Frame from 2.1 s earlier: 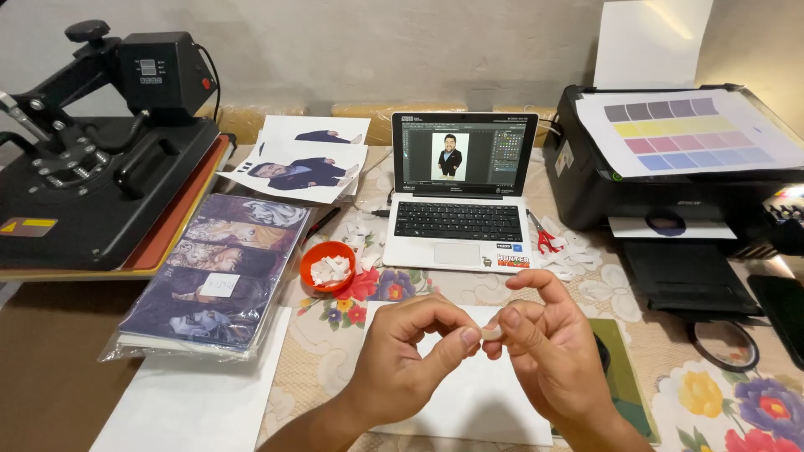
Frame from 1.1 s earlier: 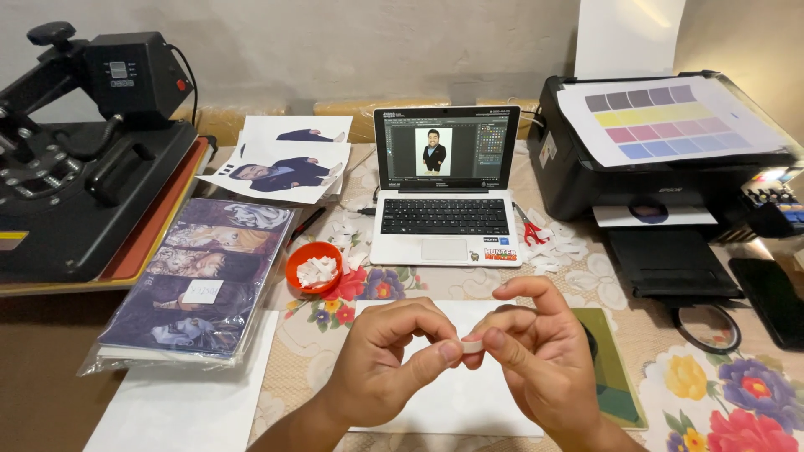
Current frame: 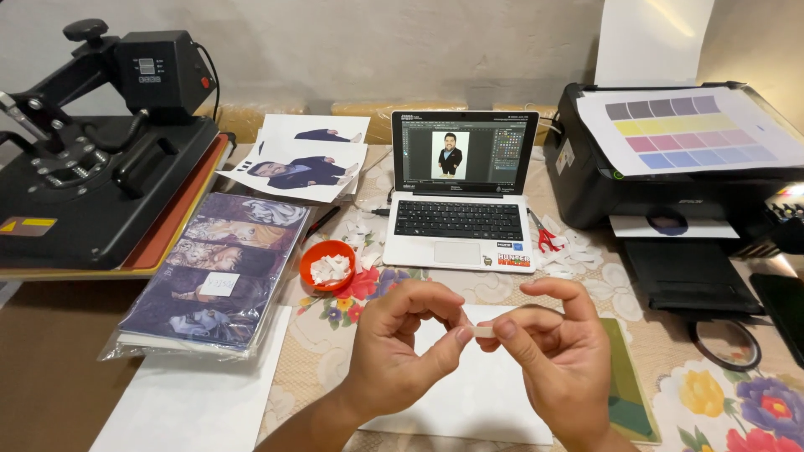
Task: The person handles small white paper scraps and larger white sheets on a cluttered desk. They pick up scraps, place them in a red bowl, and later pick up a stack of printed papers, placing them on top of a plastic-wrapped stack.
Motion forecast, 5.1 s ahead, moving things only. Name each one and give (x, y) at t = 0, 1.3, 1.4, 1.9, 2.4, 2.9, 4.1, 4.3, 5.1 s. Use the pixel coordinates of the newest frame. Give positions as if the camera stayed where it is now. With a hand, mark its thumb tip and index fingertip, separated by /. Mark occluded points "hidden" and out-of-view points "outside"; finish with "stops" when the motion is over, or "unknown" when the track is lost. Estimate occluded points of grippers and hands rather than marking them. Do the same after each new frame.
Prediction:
large white paper sheet: (460, 374) (460, 374) (460, 374) (460, 374) (460, 374) (460, 374) (460, 374) (447, 379) (476, 191)
left hand: (470, 334)/(460, 306) (311, 262)/(320, 263) (310, 256)/(319, 269) (330, 257)/(337, 249) (353, 272)/(353, 261) (367, 287)/(364, 269) (423, 358)/(424, 306) (424, 362)/(426, 305) outside/(503, 378)
right hand: (505, 328)/(525, 296) (488, 327)/(489, 305) (484, 331)/(486, 307) (460, 349)/(464, 319) (475, 375)/(469, 299) (473, 369)/(473, 302) (461, 343)/(477, 314) (462, 327)/(476, 318) (523, 263)/(539, 255)

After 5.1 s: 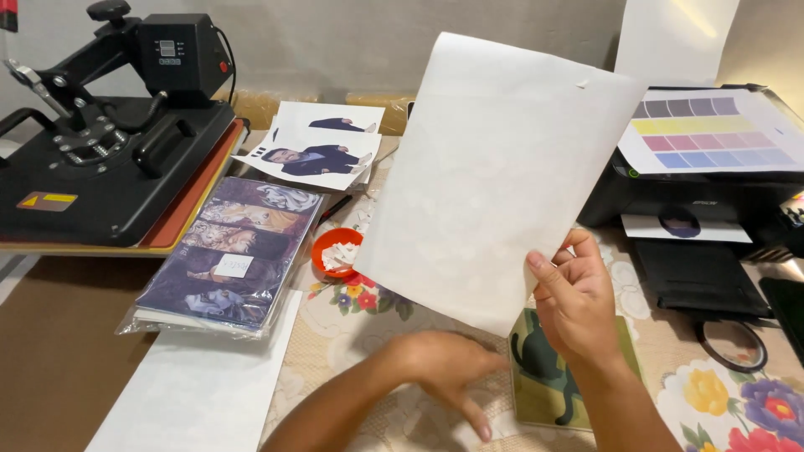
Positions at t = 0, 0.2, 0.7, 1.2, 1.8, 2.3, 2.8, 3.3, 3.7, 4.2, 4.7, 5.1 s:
large white paper sheet: (492, 182) (489, 201) (458, 236) (456, 294) (492, 312) (491, 314) (493, 314) (499, 315) (511, 316) (539, 310) (553, 339) (578, 315)
small white paper strip: hidden hidden hidden hidden hidden hidden hidden (578, 248) (590, 248) (588, 268) (587, 293) (617, 240)
left hand: (487, 440)/(509, 369) (484, 330)/(480, 332) (389, 223)/(390, 189) (419, 259)/(420, 215) (431, 283)/(439, 235) (435, 282)/(442, 229) (439, 283)/(427, 261) (441, 286)/(439, 256) (445, 295)/(422, 273) (433, 298)/(444, 270) (448, 362)/(482, 355) (418, 311)/(425, 289)
right hand: (536, 256)/(552, 248) (543, 251)/(560, 230) (520, 274)/(533, 232) (544, 256)/(577, 216) (558, 275)/(561, 249) (563, 282)/(564, 257) (573, 269)/(574, 252) (581, 258)/(582, 257) (603, 247)/(602, 242) (602, 265)/(605, 258) (595, 272)/(604, 263) (644, 238)/(648, 236)

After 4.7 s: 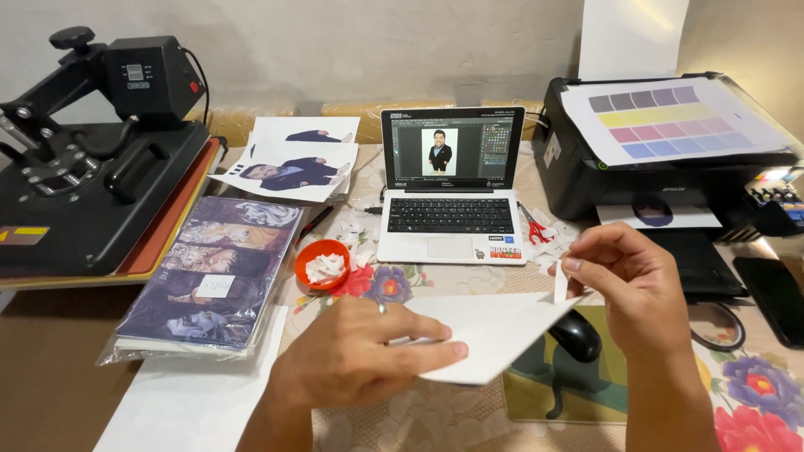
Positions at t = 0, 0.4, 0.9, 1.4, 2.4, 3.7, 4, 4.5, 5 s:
large white paper sheet: (475, 331) (447, 305) (440, 346) (415, 369) (435, 380) stops
small white paper strip: (560, 284) (584, 230) (576, 227) (542, 240) (484, 341) (496, 315) stops
left hand: (424, 363)/(456, 353) (395, 315)/(401, 293) (405, 284)/(386, 249) (400, 322)/(375, 297) (348, 267)/(349, 275) (470, 313)/(473, 314) (475, 318)/(477, 314) (474, 321)/(477, 319) (475, 321)/(478, 321)
right hand: (567, 263)/(575, 254) (608, 227)/(612, 224) (597, 234)/(612, 229) (561, 255)/(567, 243) (490, 344)/(486, 332) (485, 339)/(506, 363) (481, 327)/(498, 361) (481, 336)/(497, 364) (485, 337)/(501, 362)

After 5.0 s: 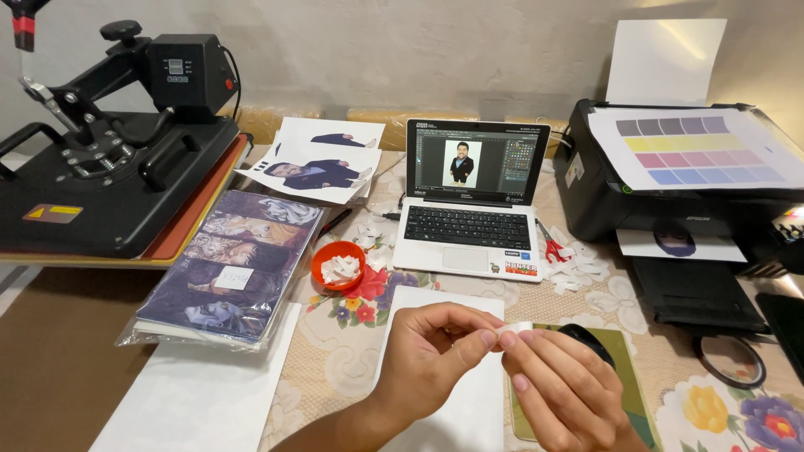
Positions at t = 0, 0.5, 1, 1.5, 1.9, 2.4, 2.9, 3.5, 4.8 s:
small white paper strip: (514, 329) (516, 335) (516, 336) (517, 331) (518, 325) (518, 323) (517, 319) (506, 316) (499, 310)
left hand: (494, 334)/(497, 335) (498, 338)/(502, 338) (498, 337)/(502, 339) (497, 337)/(501, 337) (497, 334)/(501, 332) (497, 333)/(504, 329) (498, 334)/(506, 325) (496, 314)/(494, 314) (489, 312)/(470, 290)
right hand: (504, 352)/(522, 377) (517, 377)/(528, 389) (527, 390)/(532, 394) (513, 367)/(530, 387) (521, 368)/(528, 381) (509, 345)/(528, 379) (520, 363)/(529, 374) (508, 322)/(555, 295) (517, 313)/(549, 321)

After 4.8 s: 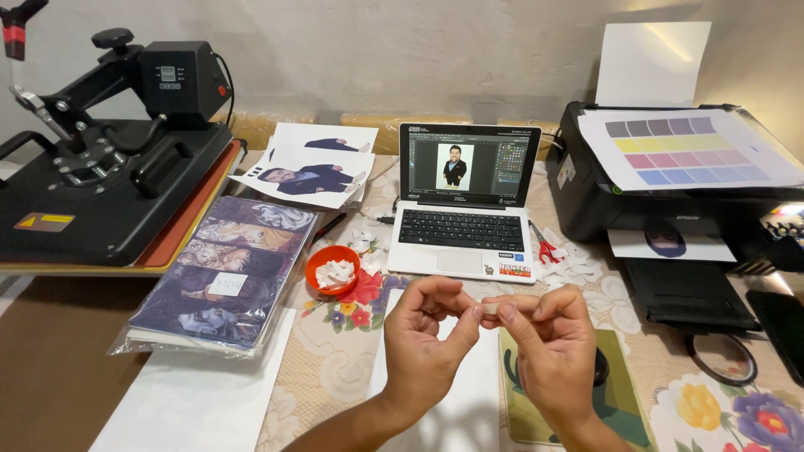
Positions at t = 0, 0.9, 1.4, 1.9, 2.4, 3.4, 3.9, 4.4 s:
left hand: (480, 311)/(461, 290) (505, 338)/(483, 312) (478, 310)/(470, 324) (479, 314)/(468, 328) (470, 315)/(468, 327) (325, 258)/(343, 244) (374, 265)/(380, 269) (397, 295)/(395, 281)
right hand: (508, 312)/(540, 320) (501, 319)/(536, 307) (510, 310)/(519, 295) (491, 323)/(521, 296) (505, 315)/(507, 301) (481, 356)/(483, 331) (494, 391)/(493, 355) (495, 334)/(493, 298)

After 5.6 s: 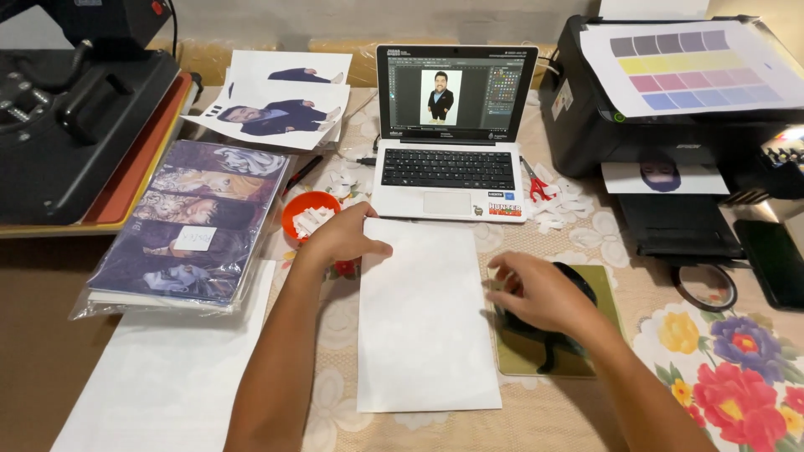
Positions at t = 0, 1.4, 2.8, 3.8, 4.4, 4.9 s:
large white paper sheet: (425, 311) (426, 311) (437, 267) (434, 302) stops
left hand: (389, 255)/(372, 223) (366, 251)/(354, 249) (380, 278)/(362, 227) (395, 287)/(381, 232) (396, 286)/(379, 230) (394, 285)/(372, 227)
right hand: (497, 303)/(492, 270) (477, 330)/(480, 296) (479, 310)/(494, 274) (479, 330)/(461, 297) (474, 321)/(467, 292) (471, 322)/(463, 288)

